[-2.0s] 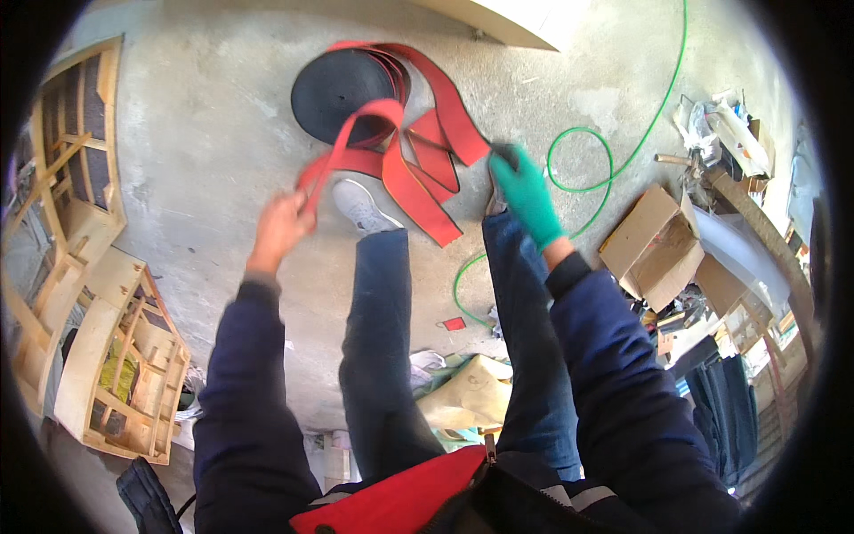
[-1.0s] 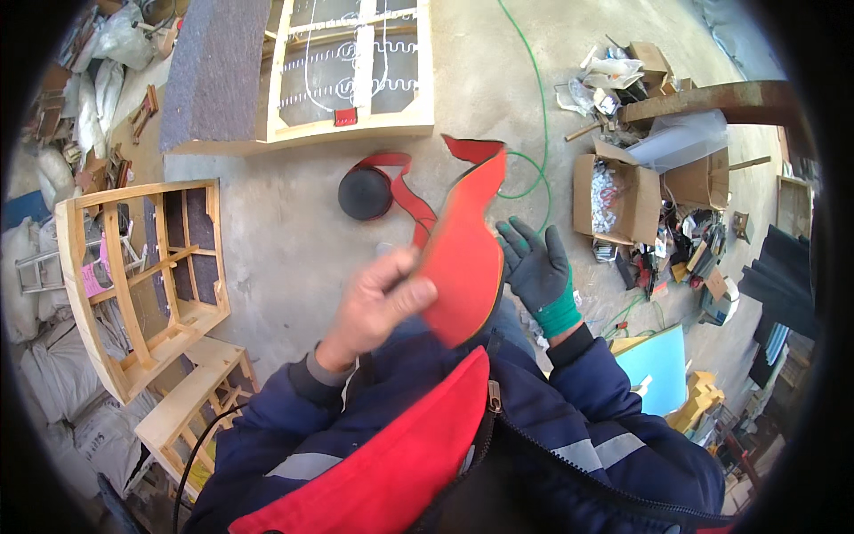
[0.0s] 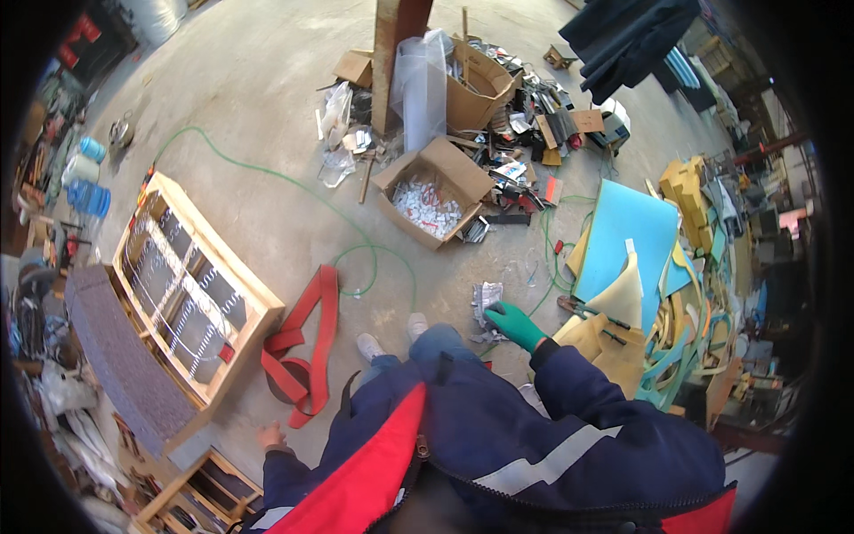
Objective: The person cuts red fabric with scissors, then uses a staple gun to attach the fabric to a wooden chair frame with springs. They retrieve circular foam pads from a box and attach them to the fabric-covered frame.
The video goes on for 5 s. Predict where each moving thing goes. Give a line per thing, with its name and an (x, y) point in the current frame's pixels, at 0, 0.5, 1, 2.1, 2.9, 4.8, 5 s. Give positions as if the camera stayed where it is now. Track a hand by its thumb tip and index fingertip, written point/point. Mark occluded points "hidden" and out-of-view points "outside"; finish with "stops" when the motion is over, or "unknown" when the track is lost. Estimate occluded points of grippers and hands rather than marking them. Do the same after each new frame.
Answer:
silver-grey rolled sheet: hidden hidden hidden (426, 43) (426, 43) (411, 67) (407, 72)
left hand: (274, 419)/(272, 420) (309, 314)/(310, 314) (334, 333)/(336, 336) (206, 49)/(204, 50) outside/(241, 3) (417, 43)/(423, 48) (414, 45)/(418, 50)
right hand: (485, 314)/(484, 315) (509, 291)/(507, 289) (517, 183)/(513, 184) (344, 100)/(350, 109) (402, 65)/(404, 80) (376, 19)/(370, 24) (379, 15)/(369, 23)

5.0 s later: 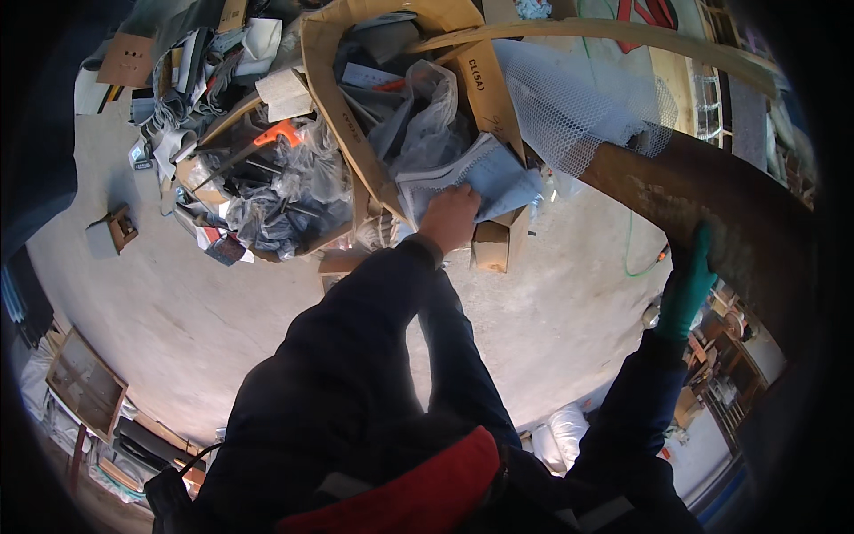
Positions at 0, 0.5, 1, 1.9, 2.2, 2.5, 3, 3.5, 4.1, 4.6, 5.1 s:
silver-grey rolled sheet: (470, 180) (364, 280) (258, 172) stops
clear plastic bag: (424, 117) (424, 117) (424, 117) (446, 139) (442, 173) (474, 239) (500, 293) (355, 257) (212, 139) (263, 66) (263, 66)
left hand: (469, 223)/(469, 206) (333, 333)/(328, 309) (397, 163)/(385, 141) (472, 199)/(470, 200) (447, 251)/(445, 253) (505, 405)/(509, 399) (506, 461)/(512, 446) (312, 399)/(303, 370) (183, 128)/(132, 115) (431, 129)/(432, 116) (431, 134)/(437, 110)
right hand: (695, 233)/(703, 218) (695, 227)/(694, 211) (699, 238)/(700, 224) (698, 274)/(708, 273) (690, 260)/(697, 251) (686, 244)/(689, 231) (520, 300)/(499, 284) (370, 403)/(349, 386) (718, 282)/(730, 261) (711, 284)/(730, 276) (704, 296)/(721, 289)

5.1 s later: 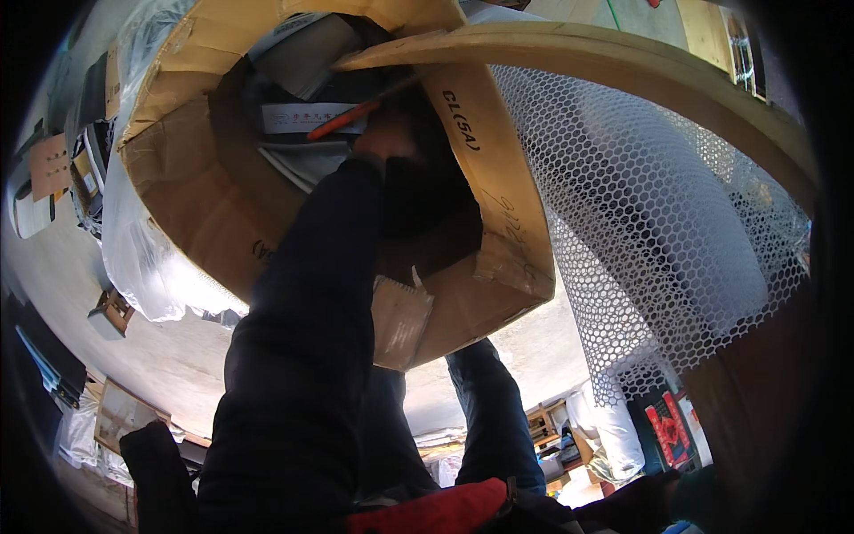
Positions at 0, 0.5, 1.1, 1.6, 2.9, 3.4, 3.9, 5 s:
red and black webbing roll: hidden (433, 162) (414, 226) (377, 440) (554, 378) (529, 372) (526, 354) hidden
left hand: (415, 159)/(419, 119) (414, 194)/(402, 135) (417, 249)/(401, 184) (374, 463)/(234, 449) (412, 164)/(411, 154) (407, 111)/(407, 99) (416, 105)/(415, 92) (409, 93)/(409, 75)
right hand: (733, 437)/(752, 431) (734, 429)/(752, 424) (743, 413)/(761, 410) (703, 391)/(727, 377) (561, 407)/(597, 384) (525, 396)/(555, 379) (528, 378)/(558, 364) unknown

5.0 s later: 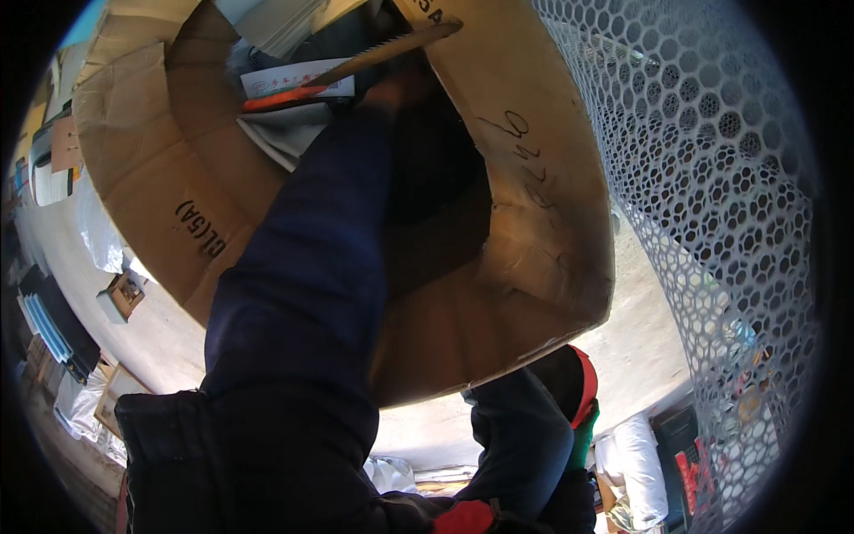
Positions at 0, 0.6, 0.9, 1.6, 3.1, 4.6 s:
red and black webbing roll: hidden (553, 381) (549, 386) (559, 423) (597, 480) (698, 410)
red and black webbing roll: hidden (428, 149) (419, 156) (391, 189) hidden (775, 399)
left hand: (426, 78)/(427, 60) (399, 87)/(398, 77) (430, 104)/(406, 79) (367, 198)/(383, 110) unknown

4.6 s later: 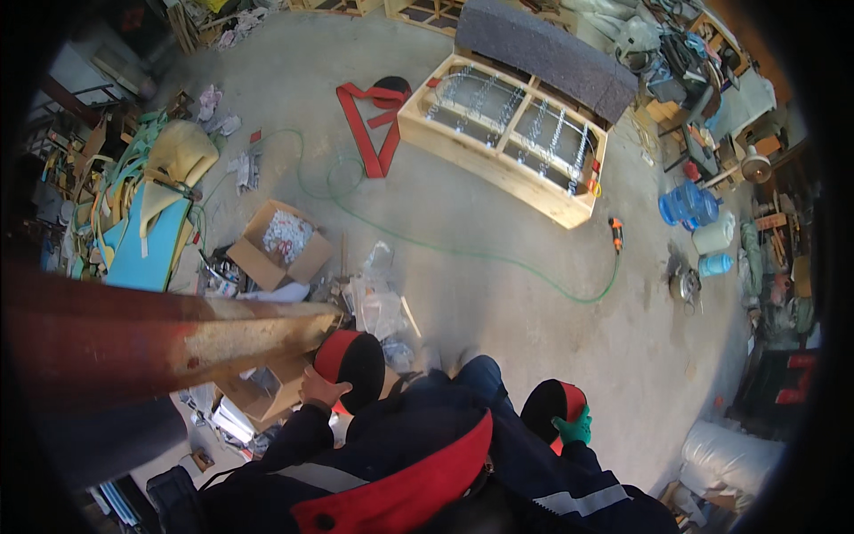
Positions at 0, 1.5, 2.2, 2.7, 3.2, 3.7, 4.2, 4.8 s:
red and black webbing roll: (554, 411) (452, 118) (447, 117) (436, 133) (437, 121) (418, 91) (380, 34) (357, 29)
red and black webbing roll: (350, 370) (352, 53) (449, 62) (443, 73) stops
left hand: (346, 388)/(312, 372) (333, 78)/(318, 75) (437, 63)/(435, 69) (423, 79)/(417, 87) (442, 104)/(439, 106) (404, 80)/(410, 87) (365, 33)/(371, 42) (348, 34)/(347, 37)
right hand: (552, 423)/(587, 404) (461, 112)/(482, 128) (448, 119)/(454, 134) (440, 135)/(444, 146) (444, 131)/(443, 144) (431, 94)/(443, 108) (374, 33)/(402, 28) (348, 30)/(369, 17)

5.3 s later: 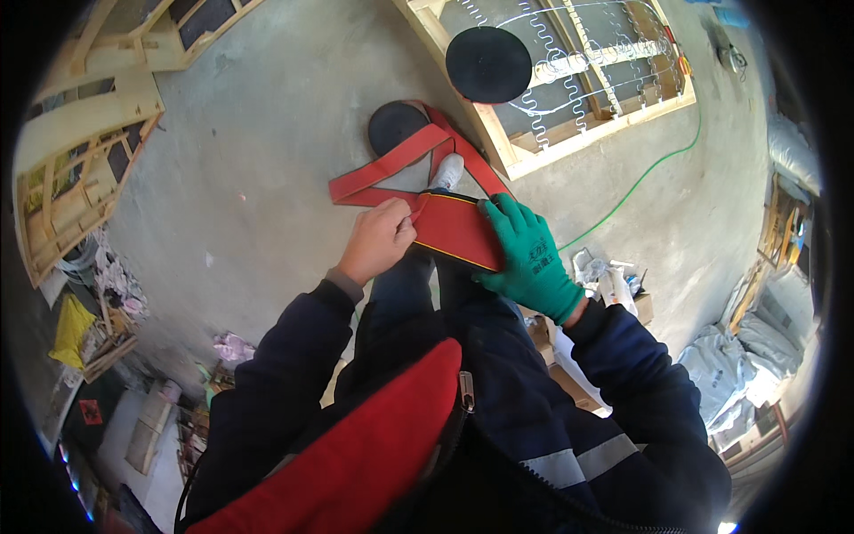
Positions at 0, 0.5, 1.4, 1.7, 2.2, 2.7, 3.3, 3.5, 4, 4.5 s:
red and black webbing roll: (456, 231) (455, 173) (326, 81) (350, 65) (368, 67) (331, 104) (259, 219) (297, 319) (307, 369) (225, 407)
left hand: (405, 223)/(401, 220) (410, 168)/(400, 165) (262, 62)/(265, 72) (221, 67)/(233, 72) (296, 131)/(308, 139) (327, 201)/(330, 225) (286, 191)/(316, 236) (297, 313)/(297, 317) (303, 382)/(307, 366) (215, 400)/(236, 387)
right hand: (480, 274)/(482, 202) (477, 218)/(486, 143) (335, 111)/(380, 72) (376, 76)/(399, 73) (373, 146)/(388, 141) (368, 134)/(383, 111) (225, 294)/(224, 297) (209, 314)/(219, 322) (227, 344)/(232, 344) (253, 452)/(294, 436)

